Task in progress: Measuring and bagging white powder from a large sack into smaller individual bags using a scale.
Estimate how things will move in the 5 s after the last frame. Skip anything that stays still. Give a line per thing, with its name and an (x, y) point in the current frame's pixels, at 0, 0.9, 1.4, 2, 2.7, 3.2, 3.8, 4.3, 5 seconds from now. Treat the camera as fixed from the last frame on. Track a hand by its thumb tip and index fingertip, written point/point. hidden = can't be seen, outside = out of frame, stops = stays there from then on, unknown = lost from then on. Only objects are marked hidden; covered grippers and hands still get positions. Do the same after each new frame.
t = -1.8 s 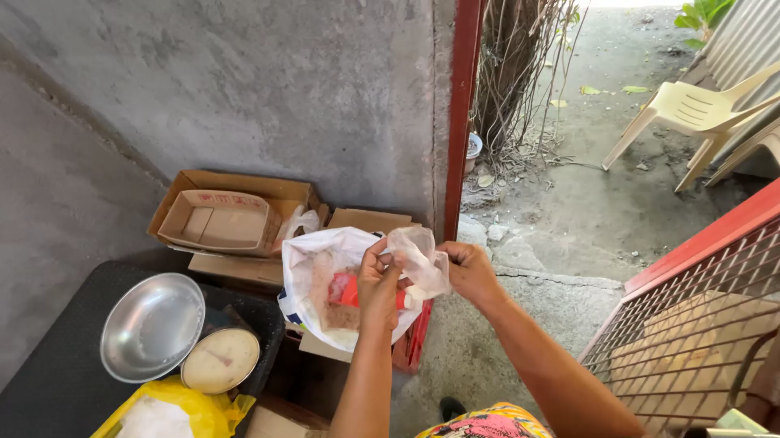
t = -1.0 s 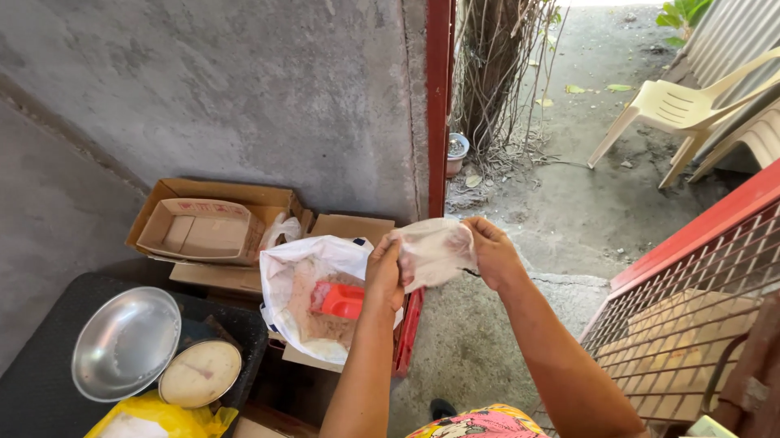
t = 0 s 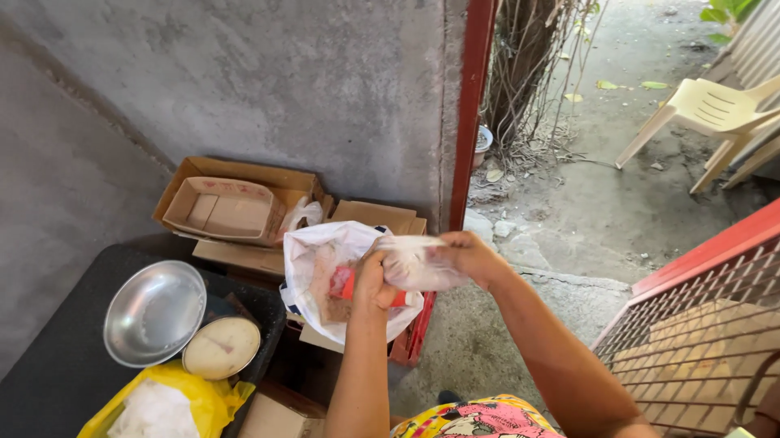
small clear plastic bag: (417, 262) (357, 258) (132, 333) (140, 349) (136, 343) (133, 324) (133, 324) (133, 324) (240, 311)
red plastic scoop: (346, 285) (346, 285) (346, 285) (346, 285) (346, 285) (346, 285) (346, 285) (354, 299) (362, 302)
left hand: (390, 248)/(391, 237) (336, 289)/(345, 268) (121, 356)/(106, 355) (149, 383)/(138, 352) (187, 368)/(151, 360) (228, 357)/(193, 345) (213, 351)/(182, 340) (301, 339)/(283, 339) (275, 312)/(270, 311)
right hand: (431, 252)/(428, 253) (394, 247)/(378, 232) (190, 309)/(160, 297) (191, 326)/(157, 320) (195, 326)/(178, 315) (218, 323)/(204, 309) (247, 313)/(237, 298) (368, 307)/(362, 278) (378, 303)/(376, 283)

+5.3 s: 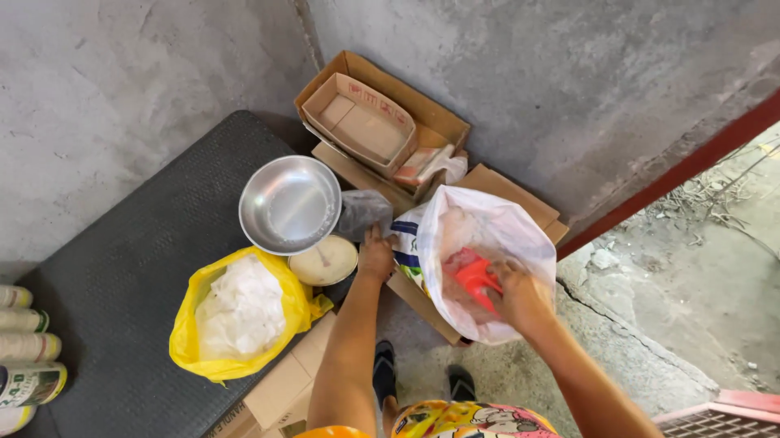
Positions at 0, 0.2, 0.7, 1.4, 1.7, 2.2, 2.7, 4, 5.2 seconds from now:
small clear plastic bag: (362, 212) (362, 204) (385, 213) (412, 286) (423, 288) (404, 280) (409, 285) (447, 323) (391, 354)
red plastic scoop: (475, 279) (465, 272) (486, 293) (480, 287) (483, 261) (491, 269) (497, 299) (509, 290) (495, 290)
left hand: (387, 252)/(394, 241) (383, 230)/(385, 222) (387, 227)/(385, 226) (443, 293)/(422, 295) (451, 295)/(443, 305) (424, 287)/(420, 303) (436, 289)/(431, 306) (414, 323)/(410, 315) (346, 355)/(351, 344)
right hand: (484, 290)/(493, 262) (473, 292)/(484, 267) (503, 303)/(513, 292) (494, 294)/(502, 287) (497, 269)/(502, 263) (506, 275)/(507, 275) (508, 287)/(506, 283) (489, 344)/(484, 329) (506, 304)/(513, 292)

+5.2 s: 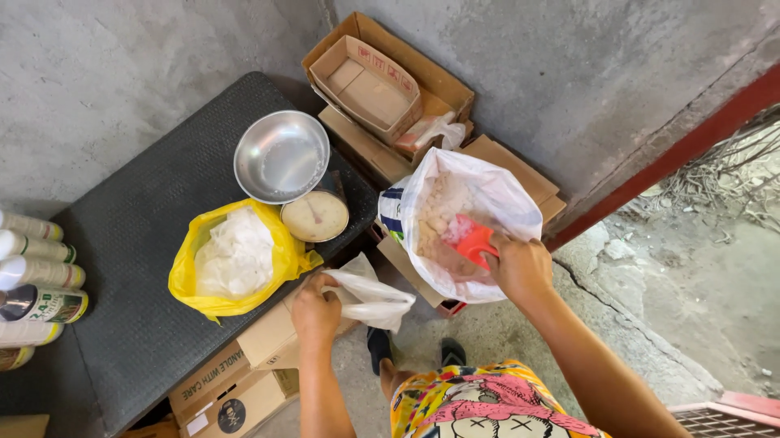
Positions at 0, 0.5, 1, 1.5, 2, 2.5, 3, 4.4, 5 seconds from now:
small clear plastic bag: (369, 296) (364, 275) (369, 251) (306, 182) (280, 166) (278, 173) (296, 161) stops
red plastic scoop: (473, 242) (470, 228) (446, 256) (317, 180) (268, 155) (307, 154) (467, 198) (462, 219) (473, 229)
left hand: (327, 292)/(333, 283) (329, 287)/(328, 265) (341, 269)/(334, 239) (286, 227)/(291, 186) (287, 188)/(254, 161) (289, 203)/(254, 174) (367, 224)/(357, 211) (433, 259)/(429, 270) (436, 262)/(425, 277)
right hand: (483, 257)/(491, 246) (480, 241)/(488, 232) (477, 264)/(487, 256) (339, 183)/(341, 164) (277, 142)/(284, 145) (319, 148)/(328, 132) (498, 196)/(501, 198) (466, 231)/(478, 226) (482, 241)/(495, 234)

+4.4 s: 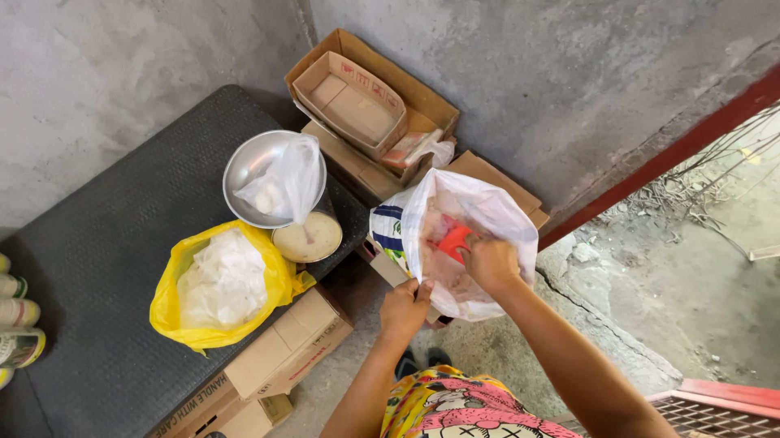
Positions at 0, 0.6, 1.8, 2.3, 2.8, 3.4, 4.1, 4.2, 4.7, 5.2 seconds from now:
red plastic scoop: (456, 241) (470, 252) (449, 274) (466, 276) (448, 251) (450, 255) (491, 263) (485, 259) (329, 211) (257, 191)
left hand: (431, 283)/(425, 294) (434, 286)/(422, 301) (430, 286)/(424, 298) (432, 286)/(424, 299) (431, 287)/(427, 299) (429, 287)/(423, 298) (344, 224)/(338, 206) (329, 209)/(317, 183) (267, 231)/(255, 199) (268, 231)/(249, 197)
right hand: (460, 253)/(471, 248) (479, 264)/(491, 257) (459, 276)/(464, 264) (479, 279)/(489, 270) (458, 264)/(469, 254) (461, 268)/(472, 255) (519, 277)/(528, 264) (512, 271)/(521, 255) (348, 217)/(363, 200) (266, 179)/(272, 179)

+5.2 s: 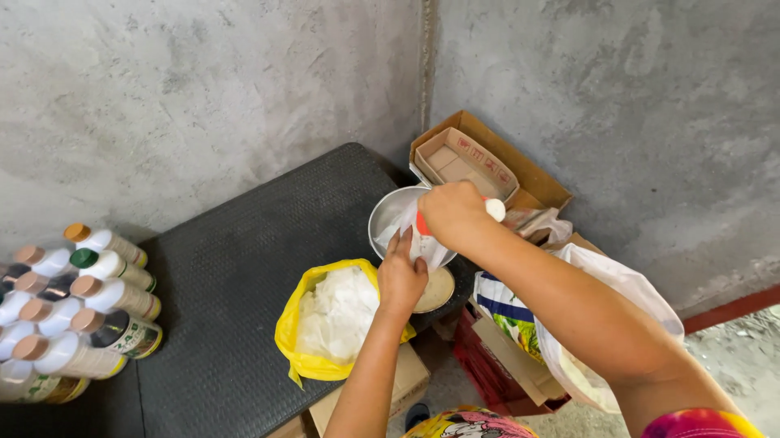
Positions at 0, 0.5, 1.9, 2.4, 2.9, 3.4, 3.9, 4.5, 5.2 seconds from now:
small clear plastic bag: (412, 231) (421, 221) (416, 220) (416, 220) (416, 220) (416, 220) (416, 220) (427, 222) (427, 232)
red plastic scoop: (423, 223) (519, 247) (588, 327) (575, 321) (582, 327) (645, 346) (628, 345) (501, 251) (477, 229)
left hand: (417, 261)/(408, 227) (434, 266)/(419, 240) (562, 356)/(549, 363) (559, 355)/(543, 366) (562, 356)/(546, 367) (569, 362)/(553, 369) (523, 301)/(515, 289) (439, 269)/(425, 241) (440, 270)/(421, 244)
right hand: (435, 214)/(438, 215) (545, 255)/(553, 242) (597, 344)/(608, 343) (584, 335)/(594, 331) (594, 342)/(602, 338) (672, 372)/(682, 370) (667, 367)/(668, 362) (522, 261)/(535, 252) (495, 243)/(503, 228)

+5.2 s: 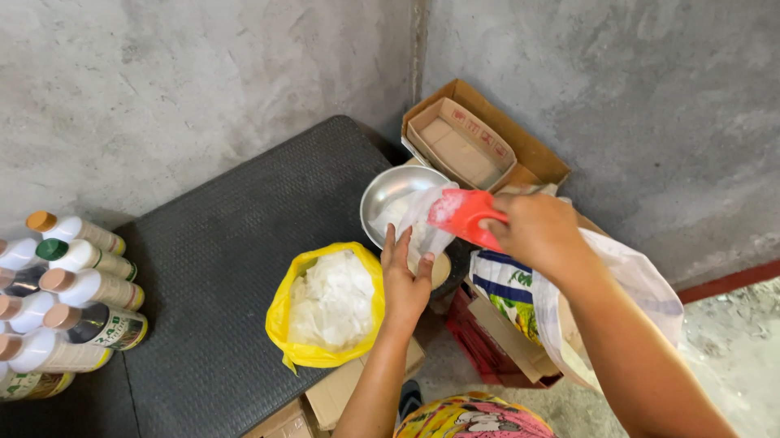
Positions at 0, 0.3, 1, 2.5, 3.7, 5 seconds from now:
red plastic scoop: (467, 214) (583, 258) (620, 347) (578, 329) (581, 316) (611, 307)
left hand: (428, 257)/(408, 229) (481, 283)/(466, 251) (562, 349)/(529, 324) (550, 350)/(542, 362) (564, 345)/(554, 361) (443, 253)/(426, 226)
right hand: (486, 228)/(494, 213) (616, 259)/(614, 264) (638, 351)/(644, 344) (597, 323)/(604, 325) (594, 325)/(599, 317) (650, 312)/(650, 305)

